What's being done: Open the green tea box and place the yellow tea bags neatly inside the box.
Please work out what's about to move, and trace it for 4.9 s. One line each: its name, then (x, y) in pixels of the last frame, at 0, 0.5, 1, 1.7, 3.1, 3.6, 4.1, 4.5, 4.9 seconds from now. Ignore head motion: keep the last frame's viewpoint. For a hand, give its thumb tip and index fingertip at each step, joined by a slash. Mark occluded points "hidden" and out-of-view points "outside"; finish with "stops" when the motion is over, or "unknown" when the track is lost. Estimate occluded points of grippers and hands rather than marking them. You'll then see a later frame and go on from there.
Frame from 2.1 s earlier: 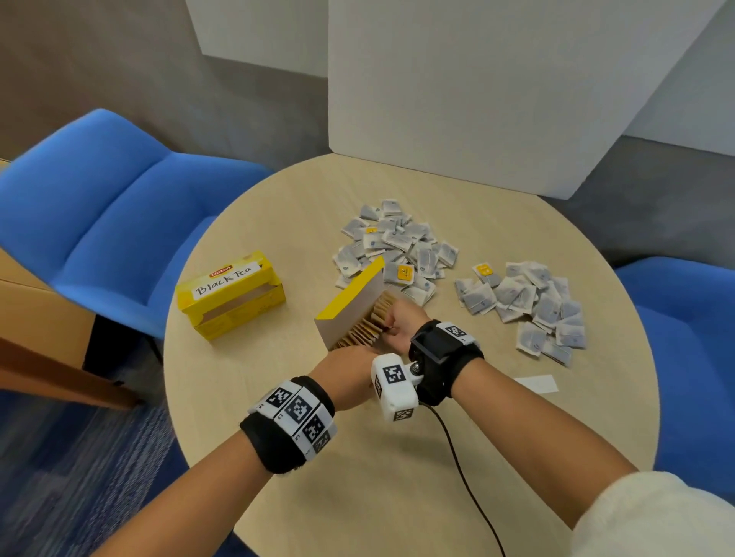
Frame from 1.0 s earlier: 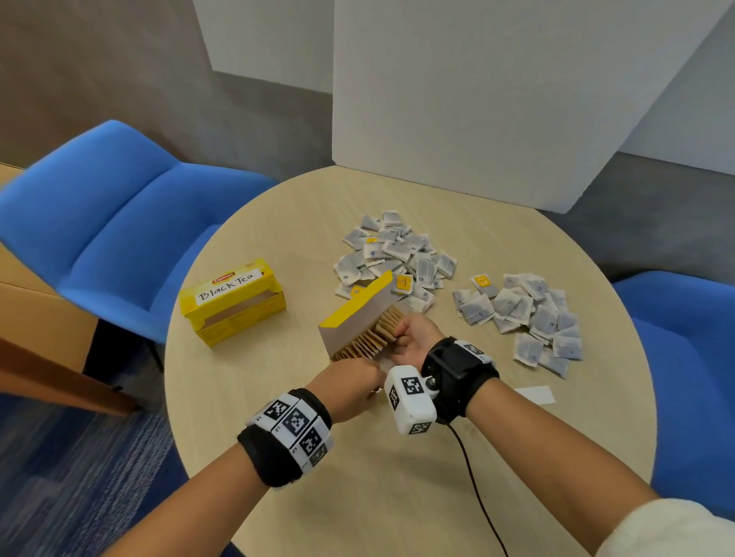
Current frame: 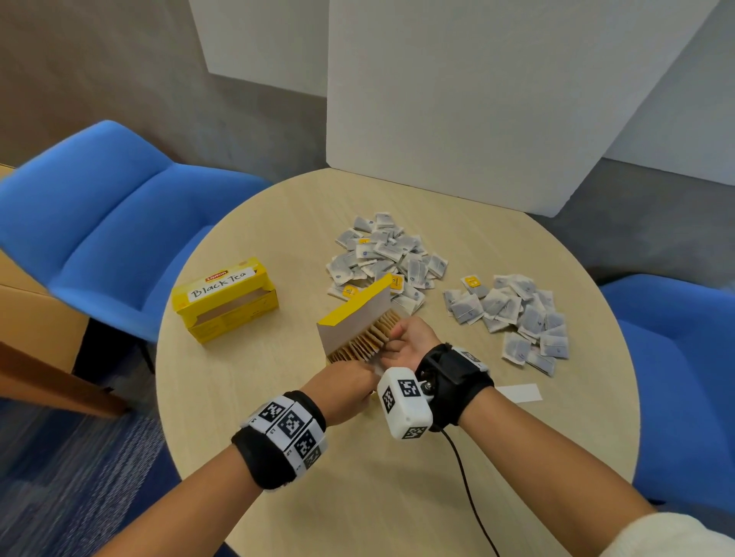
open yellow tea box: (361, 331) (348, 342) (355, 365) (353, 359) stops
stack of tea bags: hidden hidden hidden hidden (473, 342) (487, 334) (465, 337) (459, 345) (455, 352)
white tea bag: (516, 349) (516, 349) (516, 349) (516, 349) (516, 349) (516, 349) (516, 349) (505, 350) (502, 364)
left hand: (367, 387)/(371, 388) (342, 407)/(354, 409) (304, 445)/(330, 425) (523, 328)/(528, 312) (468, 339)/(474, 315) (489, 323)/(489, 321) (465, 332)/(459, 316) (465, 337)/(454, 325) (458, 343)/(452, 333)
right hand: (390, 343)/(386, 335) (387, 340)/(378, 332) (540, 328)/(535, 318) (530, 328)/(537, 313) (520, 328)/(515, 322) (496, 341)/(481, 337) (498, 355)/(497, 330) (498, 357)/(502, 339) (494, 368)/(501, 351)

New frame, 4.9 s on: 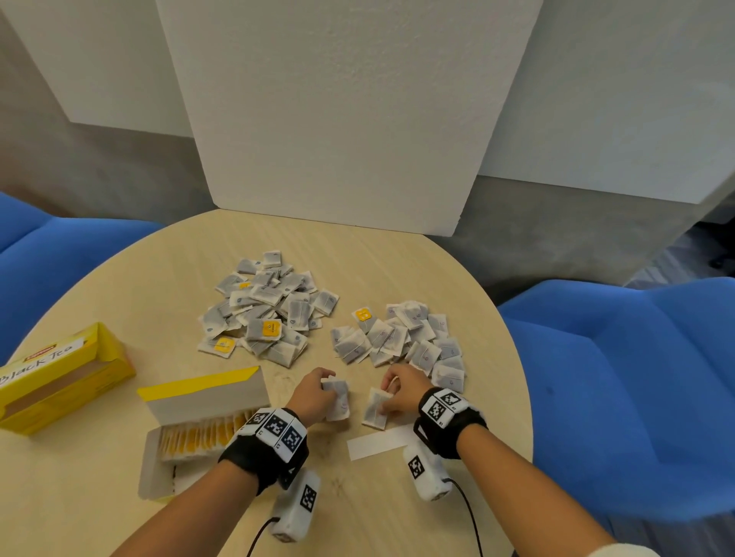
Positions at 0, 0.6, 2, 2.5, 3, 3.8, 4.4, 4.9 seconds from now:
stack of tea bags: (336, 399) (354, 394) (351, 397) (352, 398) (342, 389) (342, 387) (336, 384) (350, 390)
white tea bag: (377, 408) (367, 382) hidden hidden hidden hidden hidden hidden
left hand: (337, 388)/(336, 377) (343, 387)/(352, 374) (354, 366)/(364, 380) (356, 367)/(365, 384) (352, 372)/(347, 368) (344, 365)/(347, 371) (326, 350)/(339, 363) (334, 350)/(350, 370)
right hand: (379, 409)/(384, 390) (381, 388)/(374, 373) (401, 360)/(401, 356) (365, 358)/(370, 356) (401, 347)/(413, 342) (386, 346)/(386, 342) (394, 333)/(394, 335) (359, 379)/(366, 378)

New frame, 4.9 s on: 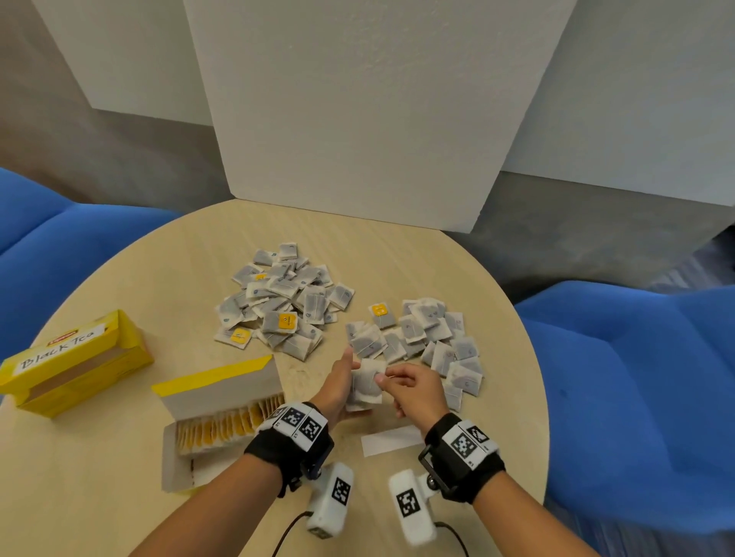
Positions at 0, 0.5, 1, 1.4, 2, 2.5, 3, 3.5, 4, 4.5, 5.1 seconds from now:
stack of tea bags: (365, 387) (359, 394) (340, 393) (344, 389) (352, 385) (341, 401) (344, 393) (355, 390) (352, 406) (345, 406) (301, 395)
left hand: (350, 346)/(366, 367) (359, 363)/(359, 371) (338, 358)/(337, 370) (337, 358)/(338, 363) (336, 349)/(359, 369) (337, 366)/(346, 386) (333, 362)/(341, 374) (361, 345)/(370, 370) (354, 357)/(378, 395) (342, 350)/(362, 397) (272, 354)/(314, 376)
right hand: (375, 376)/(382, 375) (369, 377)/(373, 360) (366, 344)/(377, 318) (377, 331)/(382, 325) (357, 386)/(362, 386) (382, 331)/(382, 325) (384, 330)/(384, 334) (353, 387)/(359, 384) (326, 436)/(335, 374) (313, 438)/(326, 385) (278, 419)/(297, 370)

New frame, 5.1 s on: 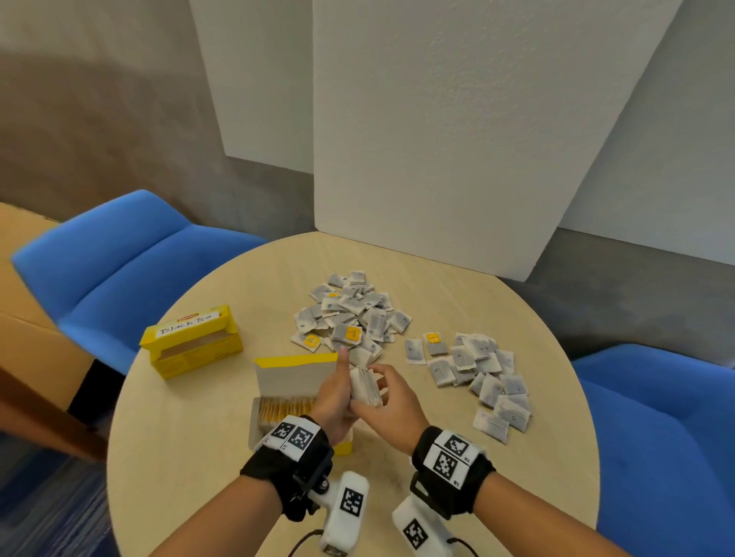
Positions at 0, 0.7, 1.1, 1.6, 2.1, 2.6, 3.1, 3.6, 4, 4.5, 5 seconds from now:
open yellow tea box: (294, 404) (294, 404) (294, 404) (297, 409) (295, 415) (294, 412) (301, 418) (307, 419) (307, 420) (301, 410) (301, 410)
stack of tea bags: (366, 387) (316, 389) (285, 424) (283, 436) (280, 450) (281, 453) (282, 456) (289, 458) (286, 455) (281, 450) (281, 450)
left hand: (348, 348)/(378, 375) (288, 344)/(296, 353) (268, 395)/(258, 374) (280, 429)/(278, 390) (266, 416)/(272, 413) (263, 419)/(265, 427) (272, 415)/(274, 413) (276, 413)/(275, 417) (278, 409)/(276, 407) (299, 357)/(283, 333) (477, 387)/(480, 379)
right hand: (348, 401)/(365, 367) (311, 388)/(315, 365) (276, 431)/(295, 405) (280, 442)/(299, 411) (279, 458)/(298, 429) (270, 470)/(288, 426) (294, 458)/(310, 422) (314, 449)/(322, 456) (300, 455)/(321, 454) (408, 392)/(403, 391) (492, 421)/(494, 409)

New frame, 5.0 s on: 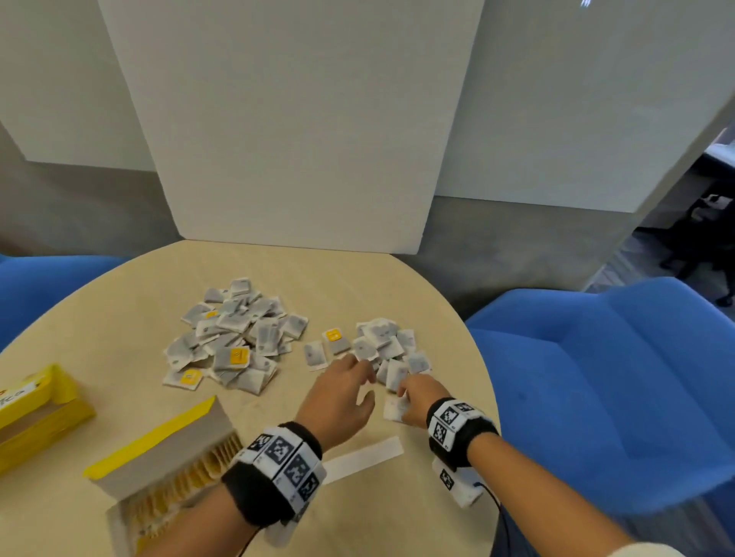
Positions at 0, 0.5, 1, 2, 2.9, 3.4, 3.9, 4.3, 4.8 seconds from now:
stack of tea bags: hidden hidden (350, 385) (353, 407) (340, 397) (348, 406) (347, 403) (343, 402) (334, 397)
left hand: (373, 388)/(375, 377) (370, 402)/(368, 394) (355, 382)/(357, 383) (360, 394)/(365, 385) (342, 407)/(343, 382) (344, 405)/(359, 392) (346, 406)/(354, 390) (338, 408)/(348, 391) (339, 393)/(341, 389)
right hand: (400, 409)/(401, 394) (390, 424)/(400, 406) (388, 379)/(385, 370) (352, 391)/(355, 386) (415, 351)/(417, 350) (346, 397)/(344, 385) (411, 381)/(409, 368) (419, 406)/(419, 397) (337, 400)/(340, 395)

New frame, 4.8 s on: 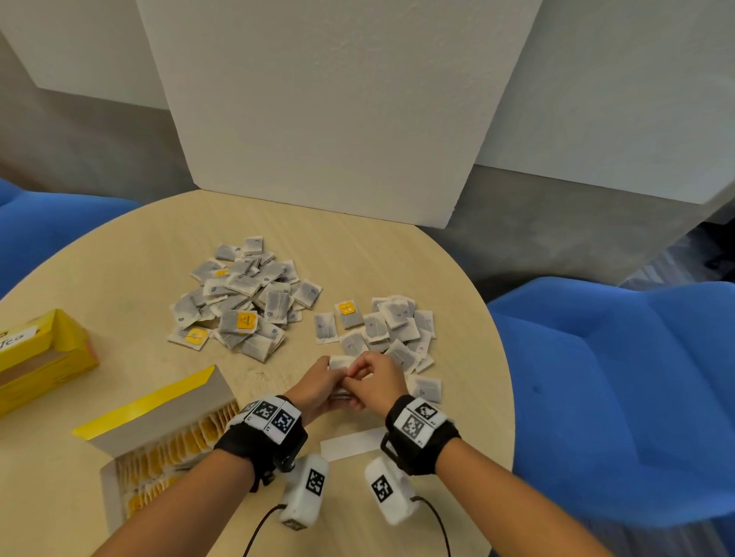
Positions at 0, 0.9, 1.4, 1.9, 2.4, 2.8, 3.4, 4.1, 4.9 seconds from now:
stack of tea bags: (341, 377) (330, 370) (345, 389) (327, 370) (336, 362) (333, 362) (324, 355) (345, 358) (331, 365)
left hand: (347, 372)/(349, 369) (328, 374)/(338, 355) (354, 368)/(370, 375) (324, 374)/(333, 355) (331, 346)/(349, 350) (339, 344)/(346, 349) (321, 352)/(326, 342) (331, 341)/(358, 347) (324, 359)/(326, 347)
right hand: (344, 380)/(348, 376) (403, 353)/(405, 348) (344, 370)/(351, 362) (388, 313)/(400, 317) (351, 345)/(364, 348) (341, 343)/(350, 355) (363, 323)/(372, 317) (346, 356)/(356, 357) (365, 338)/(373, 337)

